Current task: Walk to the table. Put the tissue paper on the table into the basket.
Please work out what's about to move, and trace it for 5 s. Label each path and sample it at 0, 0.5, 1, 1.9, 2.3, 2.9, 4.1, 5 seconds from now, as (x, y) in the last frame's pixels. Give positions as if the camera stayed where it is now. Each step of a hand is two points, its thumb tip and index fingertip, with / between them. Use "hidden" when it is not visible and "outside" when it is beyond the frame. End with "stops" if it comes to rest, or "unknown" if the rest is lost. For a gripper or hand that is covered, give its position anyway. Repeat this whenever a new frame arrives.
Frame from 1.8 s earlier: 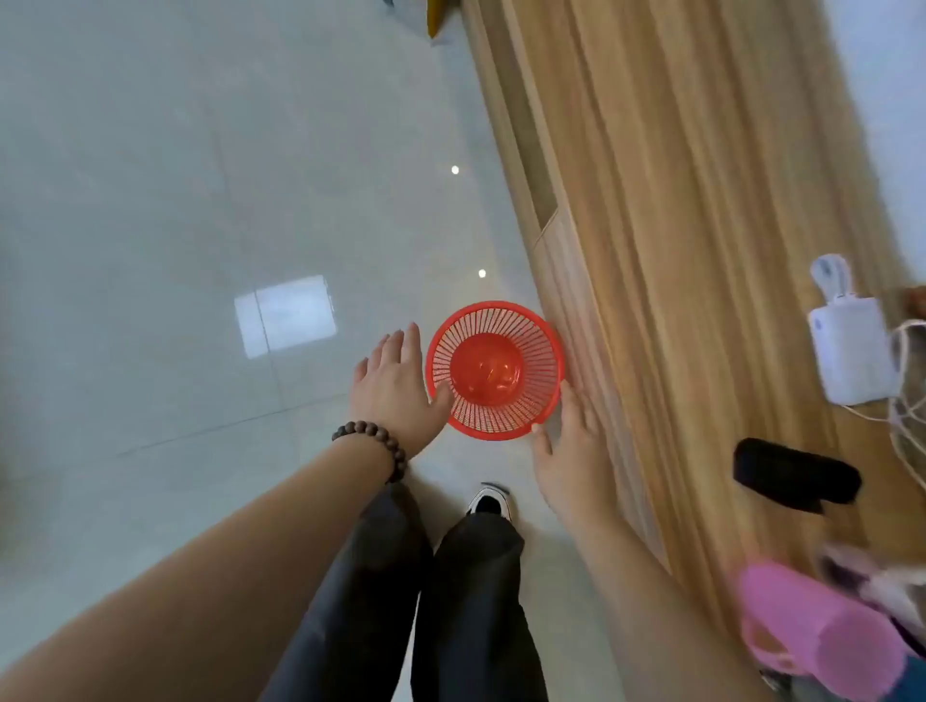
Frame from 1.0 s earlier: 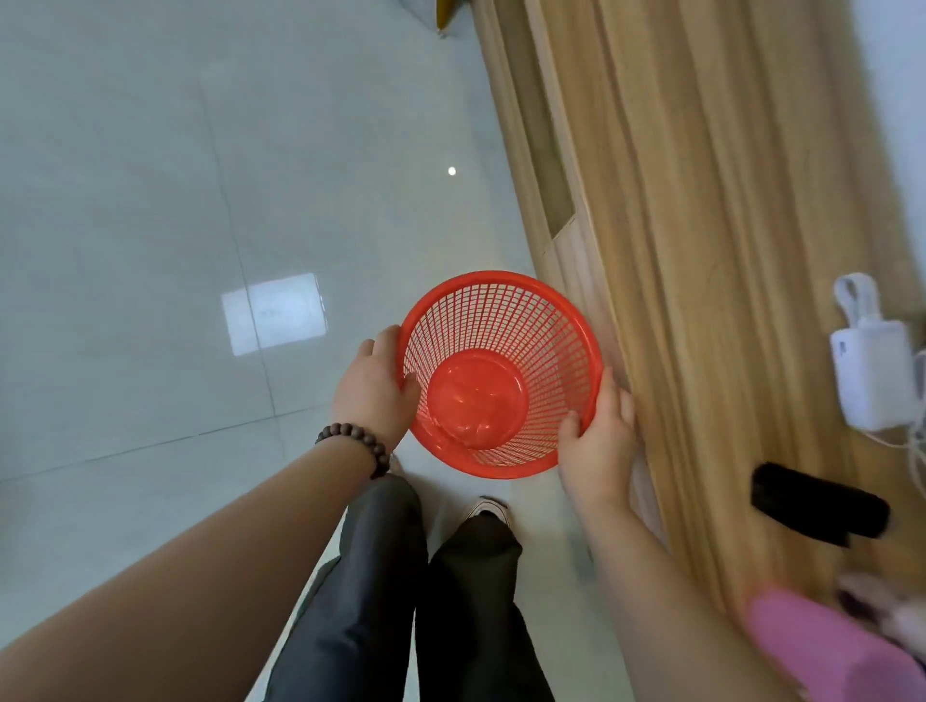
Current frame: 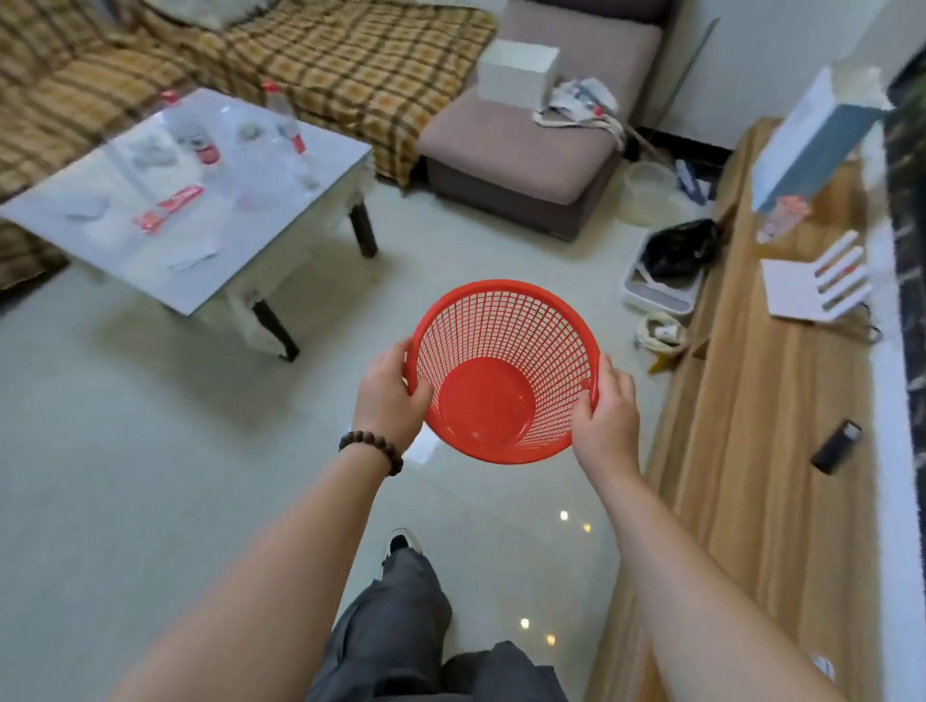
red plastic basket: (502, 372) (268, 332) (107, 266) (81, 188) (69, 214) (51, 256) (70, 176) (135, 166)
flat white tissue: (192, 259) (192, 259) (192, 259) hidden hidden (181, 258) (68, 194) (139, 177)
left hand: (425, 370)/(420, 341) (185, 364)/(183, 334) (30, 301)/(23, 281) (29, 214)/outside (20, 234)/outside outside (8, 189)/outside (88, 170)/(60, 161)
right hand: (588, 387)/(606, 350) (350, 312)/(354, 277) (188, 242)/(188, 210) (133, 168)/(120, 156) (127, 193)/(134, 190) (194, 247)/(190, 252) (100, 161)/(95, 154) (248, 191)/(238, 187)

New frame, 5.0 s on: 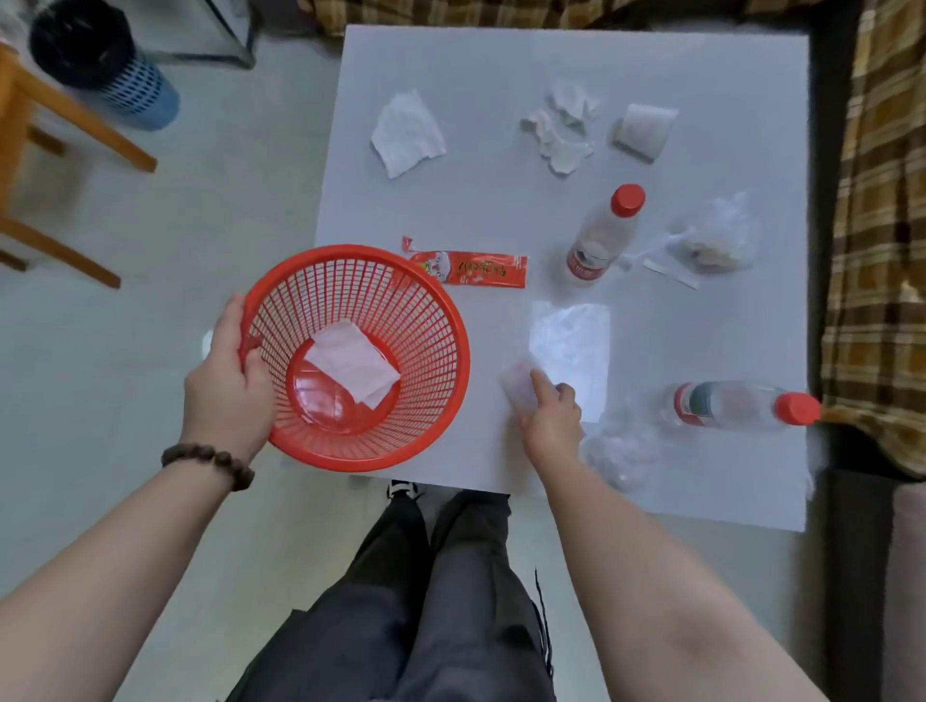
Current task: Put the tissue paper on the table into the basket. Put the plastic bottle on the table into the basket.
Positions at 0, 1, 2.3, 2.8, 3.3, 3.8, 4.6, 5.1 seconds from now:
red plastic basket: (354, 359) (440, 370) (475, 381) (447, 389) (458, 401) (556, 386) (623, 406) (632, 411)
flat white tissue: (352, 362) hidden (468, 370) (420, 376) (427, 396) (533, 388) hidden hidden
flat clear plastic packet: (524, 385) (398, 335) (444, 413) (417, 421) (426, 435) (518, 427) (585, 443) (582, 461)
crumpled clear plastic: (622, 454) (622, 454) (587, 430) (499, 346) (499, 366) (584, 352) hidden hidden
red-capped plastic bottle with green-blue label: (741, 405) (741, 405) (741, 405) (741, 405) (741, 405) (741, 405) (707, 362) (586, 377)
left hand: (251, 352)/(239, 292) (314, 332)/(312, 256) (383, 344)/(387, 283) (343, 351)/(341, 280) (354, 357)/(359, 285) (453, 359)/(453, 290) (500, 400)/(487, 328) (493, 406)/(483, 329)
right hand: (524, 412)/(533, 374) (405, 367)/(423, 304) (607, 439)/(604, 415) (511, 386)/(507, 333) (524, 401)/(556, 338) (736, 409)/(781, 357) (798, 405)/(867, 363) (639, 400)/(666, 322)

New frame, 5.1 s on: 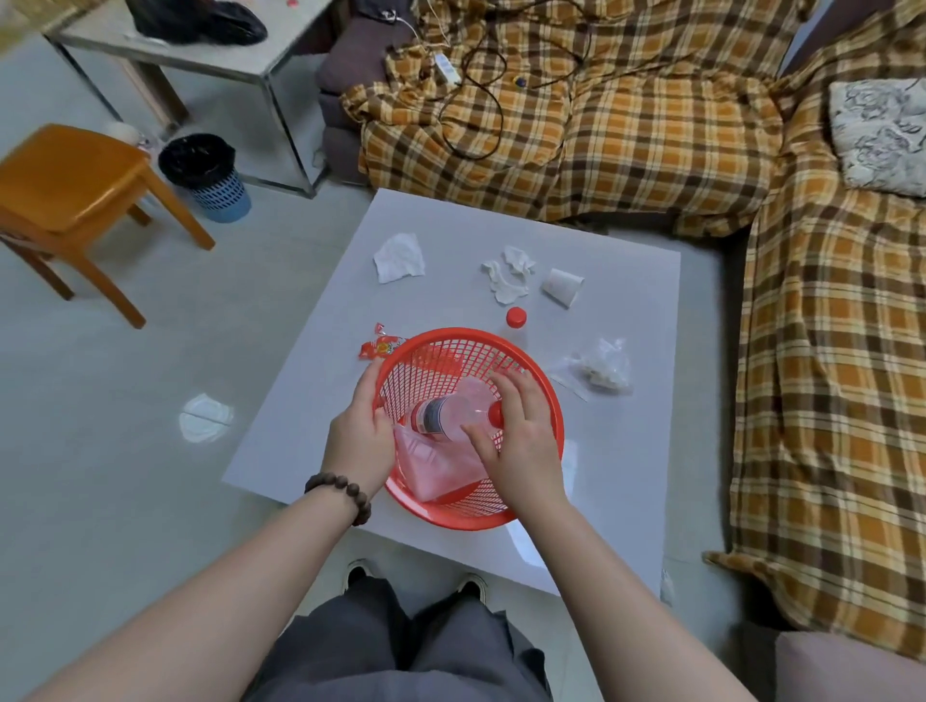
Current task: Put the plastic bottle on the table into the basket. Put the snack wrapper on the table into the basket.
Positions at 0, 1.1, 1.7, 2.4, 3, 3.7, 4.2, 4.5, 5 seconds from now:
red plastic basket: (467, 428) outside (91, 291) (281, 181) (331, 176) (325, 142) (322, 117) (312, 104) (329, 87)
flat clear plastic packet: (435, 466) outside (73, 328) (252, 191) (312, 178) (300, 143) (294, 111) (284, 103) (303, 98)
crumpled clear plastic: hidden (4, 353) (114, 267) (308, 178) (358, 182) (349, 142) hidden hidden hidden
red-capped plastic bottle with green-blue label: (456, 414) (10, 384) (106, 292) (290, 188) (339, 184) (331, 147) (323, 109) (314, 114) (331, 88)
red snack wrapper: (385, 346) (385, 346) (385, 346) (385, 346) (385, 346) (377, 287) (292, 68) (342, 87) (332, 53)
left hand: (377, 404)/(382, 354) outside (15, 275)/(23, 243) (250, 141)/(271, 120) (322, 136)/(342, 119) (312, 101)/(335, 85) (317, 77)/(343, 57) (310, 64)/(336, 42) (315, 52)/(337, 31)
right hand: (470, 419)/(494, 374) (88, 398)/(106, 338) (157, 320)/(189, 278) (310, 224)/(346, 231) (383, 314)/(415, 342) (379, 294)/(383, 293) (301, 82)/(302, 73) (307, 111)/(336, 109) (313, 85)/(333, 76)

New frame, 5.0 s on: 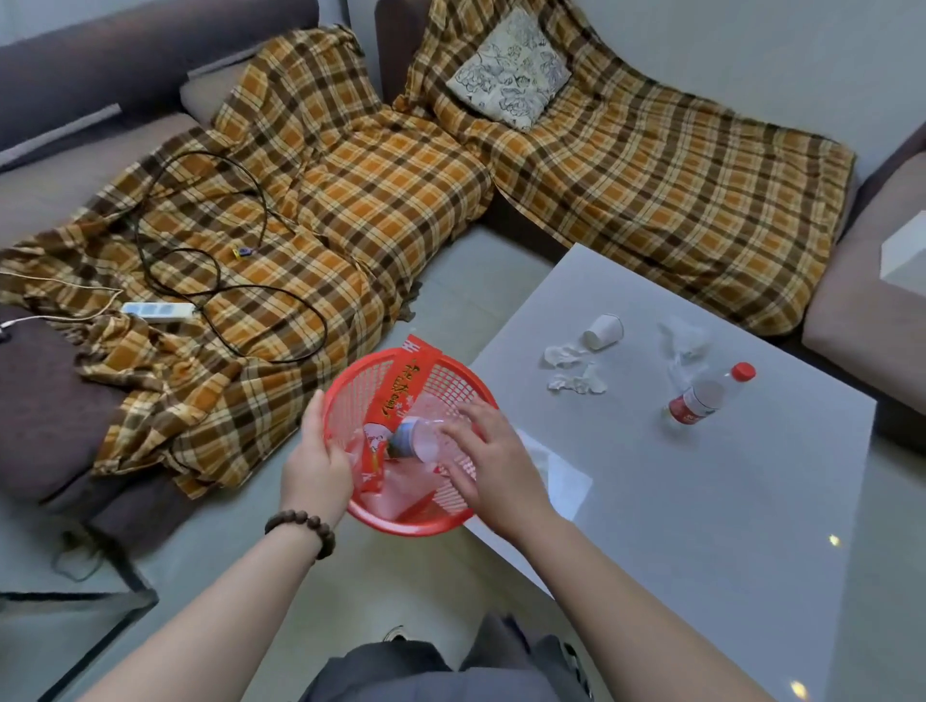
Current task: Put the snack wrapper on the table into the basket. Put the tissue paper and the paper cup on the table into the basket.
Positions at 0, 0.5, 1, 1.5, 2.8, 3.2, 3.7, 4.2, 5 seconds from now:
red plastic basket: (412, 441) (361, 447) (386, 437) (417, 361) (297, 240) (410, 209) (541, 185) (608, 187) (623, 212)
flat clear plastic packet: (405, 491) (383, 489) (404, 469) (415, 394) hidden hidden hidden hidden hidden
red-capped plastic bottle with green-blue label: (428, 439) (394, 441) (416, 431) (429, 357) (324, 240) (432, 214) (562, 195) (623, 201) (628, 231)
red snack wrapper: (391, 410) (357, 420) (385, 406) (402, 328) (309, 210) (426, 185) (561, 169) (635, 181) (649, 215)
large white tissue: (534, 463) (510, 461) (504, 454) (455, 318) (293, 269) (396, 231) (521, 207) (586, 203) (603, 221)
left hand: (333, 438)/(319, 390) (297, 442)/(283, 410) (331, 429)/(314, 395) (351, 353)/(340, 313) (244, 223)/(248, 191) (370, 185)/(380, 158) (513, 150)/(531, 132) (598, 152)/(622, 143) unknown
right hand: (450, 458)/(445, 423) (500, 481)/(512, 449) (520, 455)/(516, 456) (472, 325)/(469, 316) (349, 272)/(379, 236) (446, 243)/(476, 217) (563, 228)/(600, 213) (615, 222)/(648, 225) (554, 336)/(579, 349)

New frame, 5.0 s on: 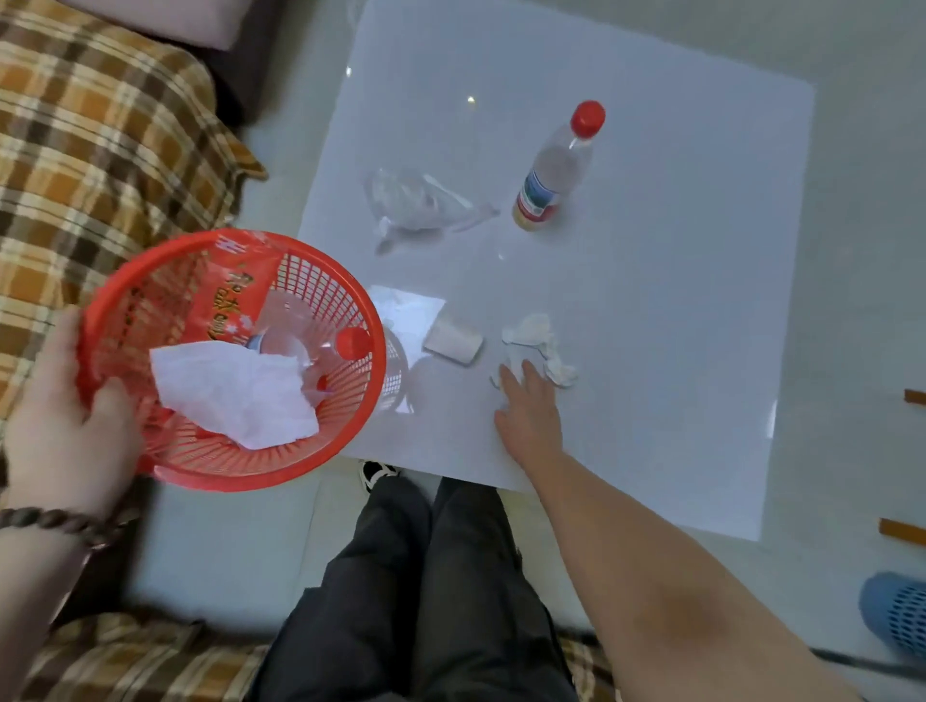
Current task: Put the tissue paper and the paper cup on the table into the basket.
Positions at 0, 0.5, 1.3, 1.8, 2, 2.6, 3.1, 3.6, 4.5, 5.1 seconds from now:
red plastic basket: (303, 388) (310, 353) (421, 317) (314, 352) (301, 355) (294, 358) (317, 341) (238, 400) (222, 430) (132, 407)
red-capped plastic bottle with green-blue label: (355, 361) (365, 340) (488, 299) (367, 330) (357, 335) (347, 334) (422, 299) (284, 370) (251, 401) (173, 365)
red snack wrapper: (276, 326) (299, 293) (389, 224) (289, 293) (281, 295) (266, 302) (277, 241) (190, 351) (165, 381) (51, 358)
large white tissue: (299, 424) (301, 384) (366, 381) (340, 415) (332, 415) (329, 416) (324, 420) (268, 469) (262, 498) (186, 482)
crumpled white tissue: (502, 376) (524, 345) (346, 331) (291, 383) (283, 386) (276, 392) (275, 386) (219, 453) (212, 483) hidden
crumpled white tissue: (538, 344) (538, 344) (538, 344) (538, 344) (538, 344) (513, 308) (263, 311) (287, 432) (281, 451) hidden
white paper cup: (453, 340) (453, 340) (453, 340) (453, 340) (453, 340) (453, 340) (453, 340) (453, 340) (256, 322) (138, 448)
right hand: (504, 408)/(506, 364) (526, 359)/(519, 341) (343, 356)/(319, 271) (544, 354)/(565, 307) (541, 362)/(552, 316) (545, 319)/(533, 308) (322, 322)/(292, 291) (430, 327)/(458, 265) (263, 365)/(236, 241) (187, 348)/(204, 231)

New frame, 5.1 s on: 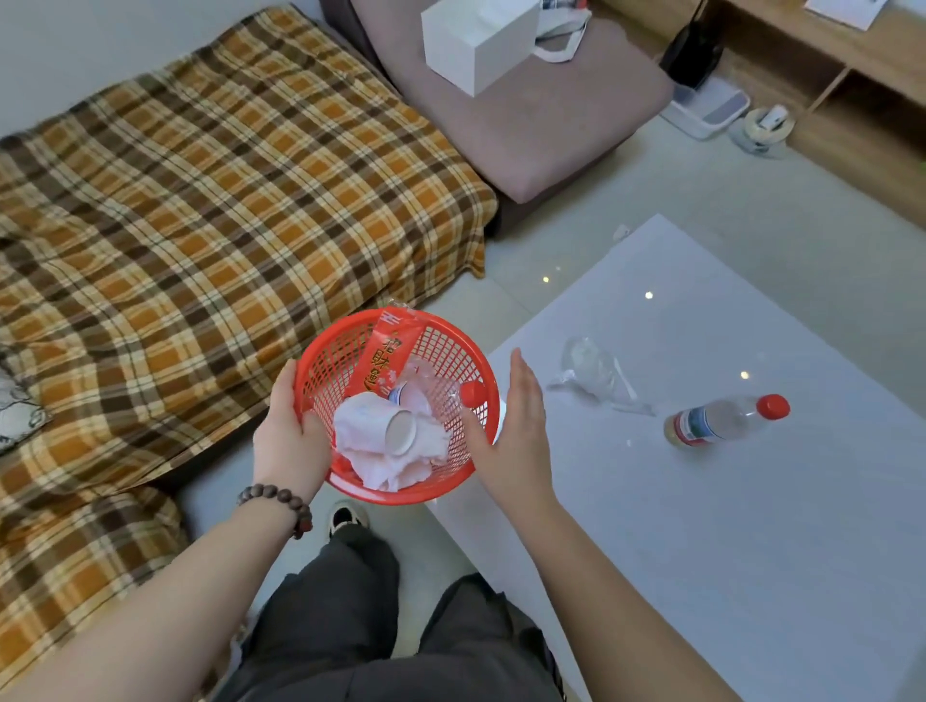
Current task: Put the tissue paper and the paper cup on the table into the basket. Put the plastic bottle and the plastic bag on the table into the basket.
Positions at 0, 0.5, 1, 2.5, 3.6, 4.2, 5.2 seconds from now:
red plastic basket: (396, 405) (268, 275) (339, 224) (674, 193) (690, 161) (637, 188) (642, 172)
red-capped plastic bottle with green-blue label: (431, 397) (301, 274) (367, 230) (686, 216) (723, 189) (661, 216) (664, 211)
red snack wrapper: (385, 356) (265, 232) (350, 183) (716, 173) (735, 126) (679, 165) hidden
large white tissue: (391, 468) (248, 322) (309, 259) (628, 198) (649, 149) (596, 179) (599, 155)
white paper cup: (379, 428) (239, 283) (312, 223) (660, 173) (658, 158) (605, 184) (607, 157)
red-capped plastic bottle with red label: (723, 420) (723, 420) (723, 420) (751, 382) (683, 199) (622, 220) (622, 208)
crumpled clear plastic bag: (593, 372) (593, 372) (593, 372) (593, 372) (593, 372) (592, 343) (678, 176)
left hand: (306, 408)/(291, 356) (195, 259)/(195, 214) (283, 200)/(302, 160) (664, 129)/(704, 113) (672, 107)/(701, 86) (620, 135)/(653, 118) (627, 116)/(666, 96)
right hand: (463, 401)/(514, 349) (327, 312)/(352, 265) (378, 267)/(420, 231) (779, 366)/(804, 363) (664, 288)/(709, 320) (602, 348)/(614, 348) (701, 185)/(725, 196)

